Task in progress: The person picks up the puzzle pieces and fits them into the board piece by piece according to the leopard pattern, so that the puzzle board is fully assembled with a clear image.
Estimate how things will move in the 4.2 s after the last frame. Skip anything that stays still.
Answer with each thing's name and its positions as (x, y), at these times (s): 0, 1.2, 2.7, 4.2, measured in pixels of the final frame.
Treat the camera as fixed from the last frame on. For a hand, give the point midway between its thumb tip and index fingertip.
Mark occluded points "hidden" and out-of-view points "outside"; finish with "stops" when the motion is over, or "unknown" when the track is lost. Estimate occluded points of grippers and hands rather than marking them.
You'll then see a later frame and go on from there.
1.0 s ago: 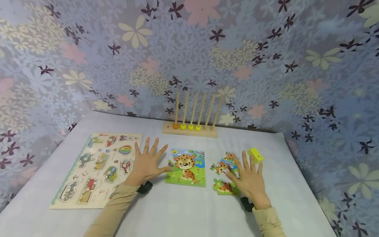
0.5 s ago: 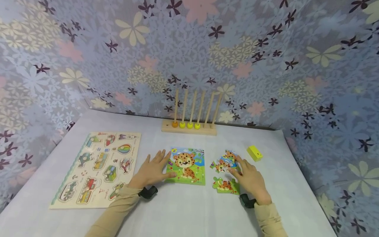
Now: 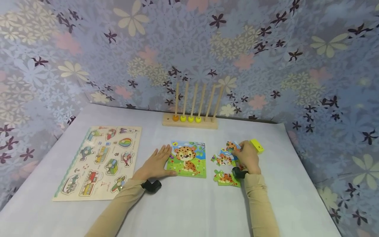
leopard forehead puzzle piece: (232, 146) (186, 146) stops
blue leafy corner puzzle piece: hidden (231, 147) (231, 147) (221, 138)
right hand: (240, 148) (193, 145) (200, 142) (226, 137)

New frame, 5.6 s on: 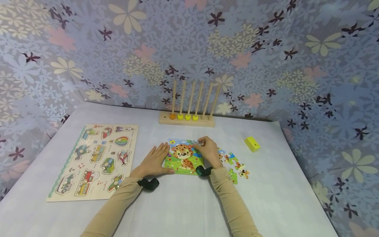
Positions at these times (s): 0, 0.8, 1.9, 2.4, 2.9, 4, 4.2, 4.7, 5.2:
blue corner puzzle piece with yellow logo: (221, 153) (221, 153) (220, 152) (219, 151) (190, 138) (175, 145) stops
right hand: (200, 143) (227, 138) (223, 152) (221, 150) (193, 138) (180, 147) stops

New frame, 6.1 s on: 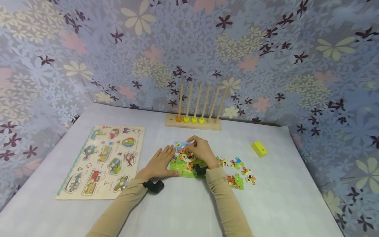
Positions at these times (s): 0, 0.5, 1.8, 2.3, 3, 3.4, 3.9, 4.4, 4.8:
leopard cheek and flowers puzzle piece: (223, 162) (223, 162) (223, 161) (210, 146) (181, 156) stops
right hand: (192, 145) (186, 147) (228, 162) (212, 148) (187, 154) (187, 154) (207, 147) (233, 157) (233, 159)

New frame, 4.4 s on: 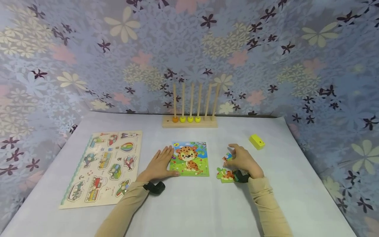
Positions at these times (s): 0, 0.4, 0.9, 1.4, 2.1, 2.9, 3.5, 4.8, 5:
blue and green edge puzzle piece: (229, 157) (229, 157) (222, 152) (202, 154) (201, 156) stops
leopard face puzzle piece: (248, 170) (248, 170) (248, 170) (248, 170) (248, 170) (248, 170) (244, 164) (217, 148) (214, 149)
right hand: (230, 153) (231, 155) (228, 148) (206, 152) (204, 153) (250, 155) (244, 160) (226, 145) (221, 144)

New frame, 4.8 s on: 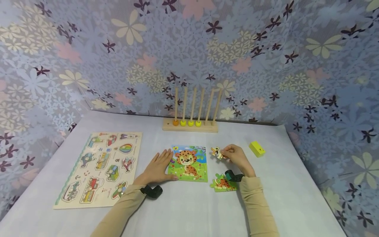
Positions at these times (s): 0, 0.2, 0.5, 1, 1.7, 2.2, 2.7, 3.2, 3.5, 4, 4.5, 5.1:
leopard face puzzle piece: (217, 153) (214, 154) (205, 155) (188, 160) stops
leopard body puzzle piece: (223, 184) (223, 184) (223, 184) (223, 184) (223, 184) (223, 184) (223, 184) (223, 184) (222, 182) (221, 172) (191, 171) (188, 172)
right hand: (226, 150) (221, 149) (210, 151) (195, 157) (194, 158) (194, 157) (220, 155) (231, 176) (227, 183) (226, 171) (200, 171) (196, 173)

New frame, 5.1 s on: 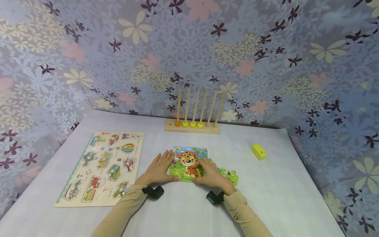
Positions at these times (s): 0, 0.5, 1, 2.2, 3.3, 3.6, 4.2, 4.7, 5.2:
green grass corner puzzle piece: (223, 173) (223, 173) (223, 173) (222, 173) (179, 170) (177, 173) stops
right hand: (198, 174) (197, 172) (196, 167) (224, 173) (188, 162) (182, 165) (197, 157) (240, 168) (236, 178)

